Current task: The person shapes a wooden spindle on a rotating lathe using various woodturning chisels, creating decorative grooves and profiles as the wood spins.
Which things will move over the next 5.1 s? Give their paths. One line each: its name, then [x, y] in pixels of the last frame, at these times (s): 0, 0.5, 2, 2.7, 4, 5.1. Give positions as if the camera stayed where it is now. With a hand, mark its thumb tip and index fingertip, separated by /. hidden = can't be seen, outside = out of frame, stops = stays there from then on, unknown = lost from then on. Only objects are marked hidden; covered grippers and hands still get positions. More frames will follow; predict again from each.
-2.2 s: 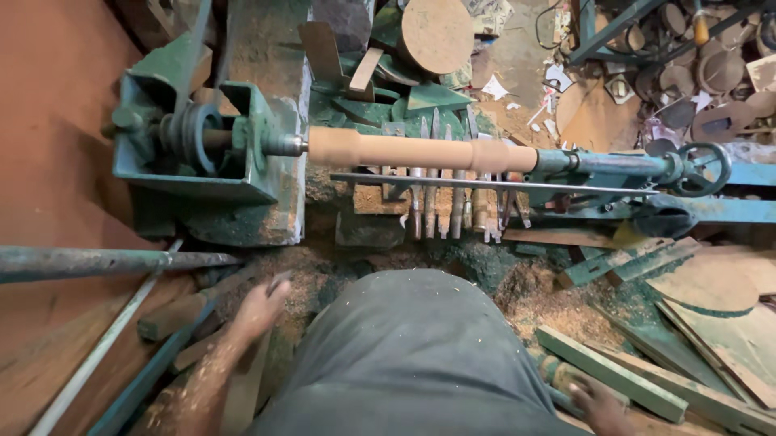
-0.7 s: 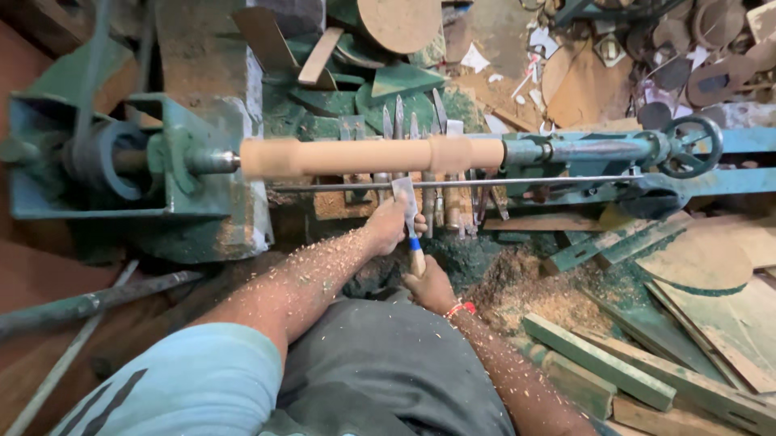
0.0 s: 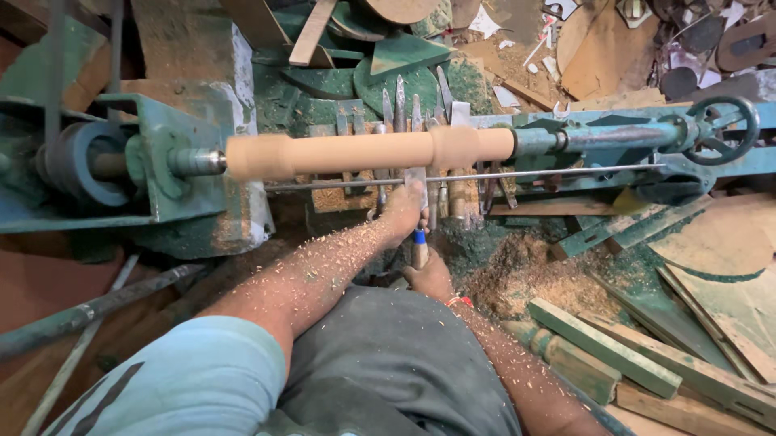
chisel with blue collar: [420, 234] [421, 238] [405, 233] [396, 236] [361, 234] [420, 171]
left hand: [419, 182]/[425, 202] [424, 187]/[429, 205] [412, 181]/[415, 202] [402, 181]/[404, 198] [353, 180]/[365, 204] [215, 348]/[206, 342]
right hand: [407, 270]/[417, 257] [408, 273]/[418, 258] [389, 268]/[400, 256] [379, 270]/[387, 260] [346, 273]/[358, 261] [443, 195]/[461, 192]

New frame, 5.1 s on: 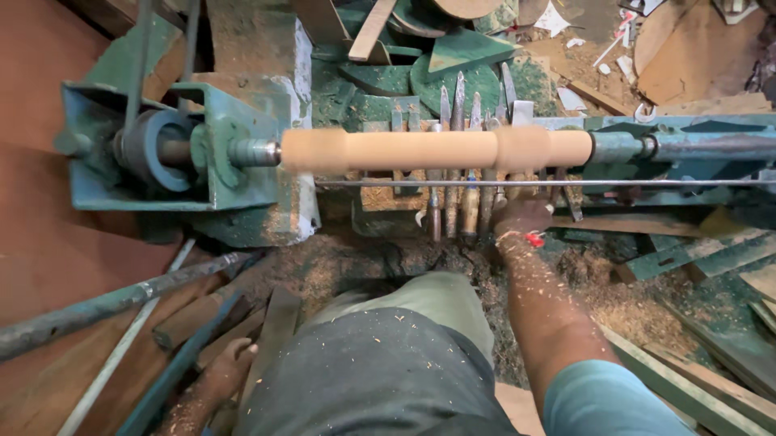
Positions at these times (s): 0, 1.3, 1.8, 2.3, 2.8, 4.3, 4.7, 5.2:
wide flat chisel with wooden handle: [518, 176] [476, 253] [476, 246] [475, 247] [466, 246] [406, 241] [388, 239] [365, 241]
left hand: [256, 344]/[249, 336] [467, 200]/[482, 213] [479, 196]/[487, 212] [481, 194]/[488, 218] [474, 191]/[481, 213] [414, 180]/[427, 208] [397, 178]/[413, 205] [373, 177]/[388, 199]
right hand: [495, 205]/[516, 202] [465, 309]/[486, 286] [456, 304]/[475, 288] [456, 305]/[476, 285] [441, 302]/[459, 280] [386, 295]/[396, 279] [370, 293]/[380, 281] [346, 295]/[362, 284]

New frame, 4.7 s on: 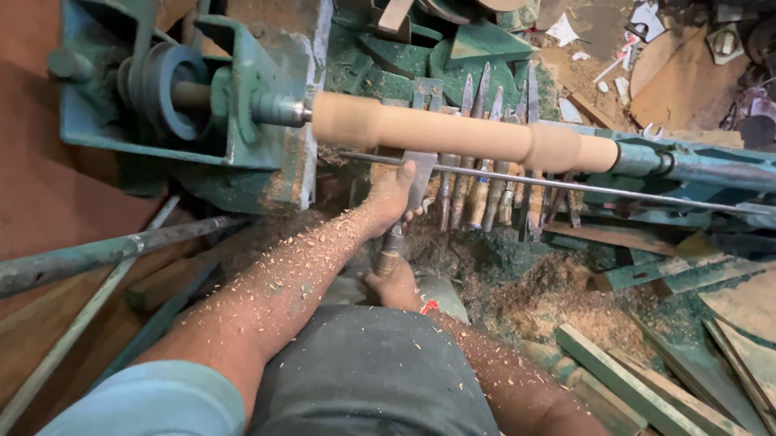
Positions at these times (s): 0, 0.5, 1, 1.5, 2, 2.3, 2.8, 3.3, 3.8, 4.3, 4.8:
wide flat chisel with wooden handle: [399, 223] [379, 222] [374, 222] [386, 222] [394, 225] [400, 227] [413, 229] [422, 232] [428, 233] [432, 231] [435, 232]
left hand: [409, 163]/[419, 193] [387, 159]/[396, 184] [384, 159]/[393, 192] [391, 160]/[400, 189] [403, 164]/[412, 200] [410, 166]/[418, 200] [425, 171]/[431, 205] [433, 173]/[434, 202] [439, 173]/[440, 205] [442, 172]/[444, 203] [447, 172]/[448, 204]
right hand: [362, 275]/[372, 265] [340, 275]/[356, 266] [336, 275]/[352, 265] [353, 281]/[364, 272] [364, 283]/[375, 273] [370, 285]/[381, 274] [382, 286]/[390, 276] [390, 291]/[403, 276] [394, 291]/[402, 281] unknown

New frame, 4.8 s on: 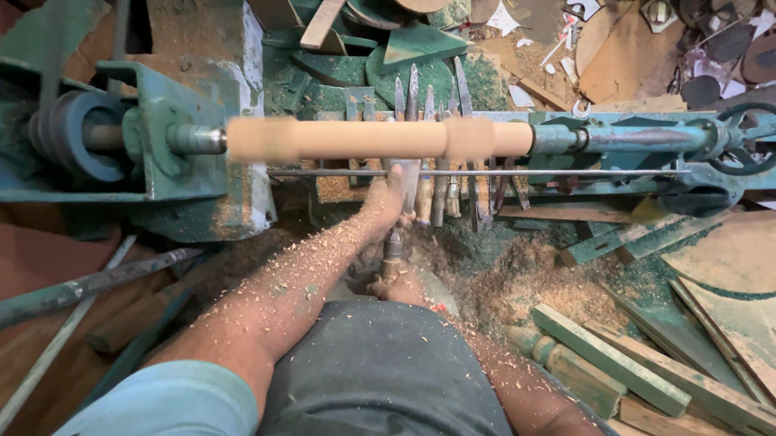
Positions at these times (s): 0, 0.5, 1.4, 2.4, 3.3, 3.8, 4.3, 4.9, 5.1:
wide flat chisel with wooden handle: [395, 226] [400, 228] [407, 228] [398, 226] [379, 226] [372, 228] [379, 225] [369, 224] [364, 224]
left hand: [397, 166]/[406, 197] [403, 167]/[412, 202] [408, 168]/[417, 201] [403, 164]/[412, 196] [384, 164]/[395, 202] [376, 164]/[390, 199] [379, 164]/[395, 197] [371, 159]/[386, 189] [366, 157]/[380, 193]

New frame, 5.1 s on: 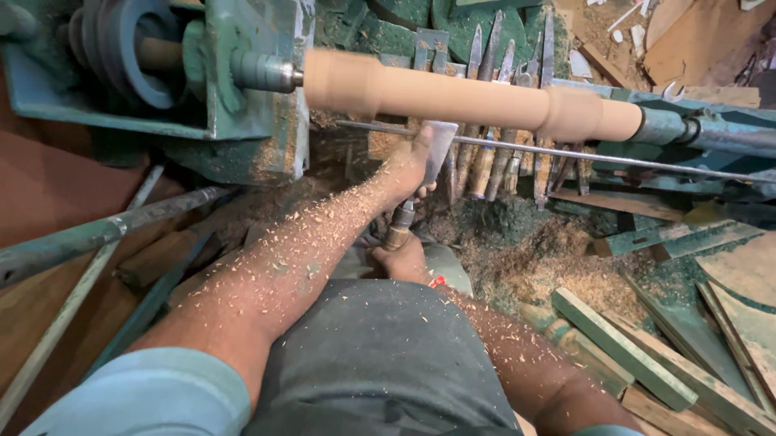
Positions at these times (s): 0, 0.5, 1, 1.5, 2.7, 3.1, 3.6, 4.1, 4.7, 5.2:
wide flat chisel with wooden handle: [410, 200] [396, 195] [382, 192] [371, 192] [398, 199] [408, 198] [421, 203] [431, 204] [439, 207] [446, 207]
left hand: [428, 127]/[433, 168] [410, 123]/[419, 154] [397, 118]/[404, 148] [384, 119]/[392, 162] [413, 127]/[419, 170] [422, 130]/[426, 167] [439, 136]/[440, 177] [449, 139]/[441, 177] [457, 140]/[451, 172] [468, 142]/[462, 179]
right hand: [373, 251]/[384, 241] [361, 249]/[372, 240] [345, 244]/[359, 235] [332, 244]/[346, 239] [362, 253]/[375, 240] [370, 256]/[380, 241] [384, 259]/[391, 244] [396, 264]/[406, 259] [409, 267]/[416, 260] [414, 269]/[426, 259]

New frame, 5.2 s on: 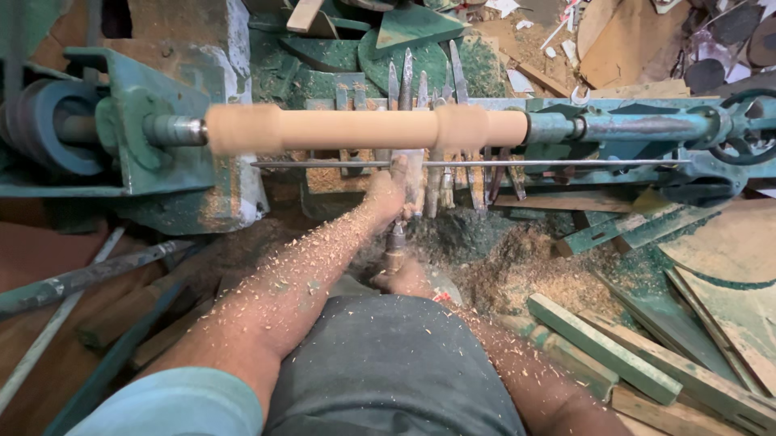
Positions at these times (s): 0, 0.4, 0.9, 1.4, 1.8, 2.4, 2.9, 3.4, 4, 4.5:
wide flat chisel with wooden handle: [398, 220] [403, 221] [416, 225] [462, 226] [466, 215] [466, 215] [470, 215] [474, 215] [477, 215] [468, 213]
left hand: [405, 157]/[409, 192] [410, 157]/[409, 189] [407, 170]/[423, 195] [471, 172]/[477, 198] [477, 157]/[482, 182] [478, 158]/[482, 181] [476, 155]/[482, 181] [479, 156]/[485, 188] [482, 154]/[488, 185] [477, 152]/[481, 182]
right hand: [377, 284]/[389, 273] [381, 283]/[391, 266] [409, 283]/[414, 267] [436, 277]/[454, 263] [438, 264]/[455, 251] [435, 263]/[453, 252] [448, 265]/[462, 253] [453, 268]/[470, 253] [455, 263]/[468, 252] [445, 262]/[458, 253]

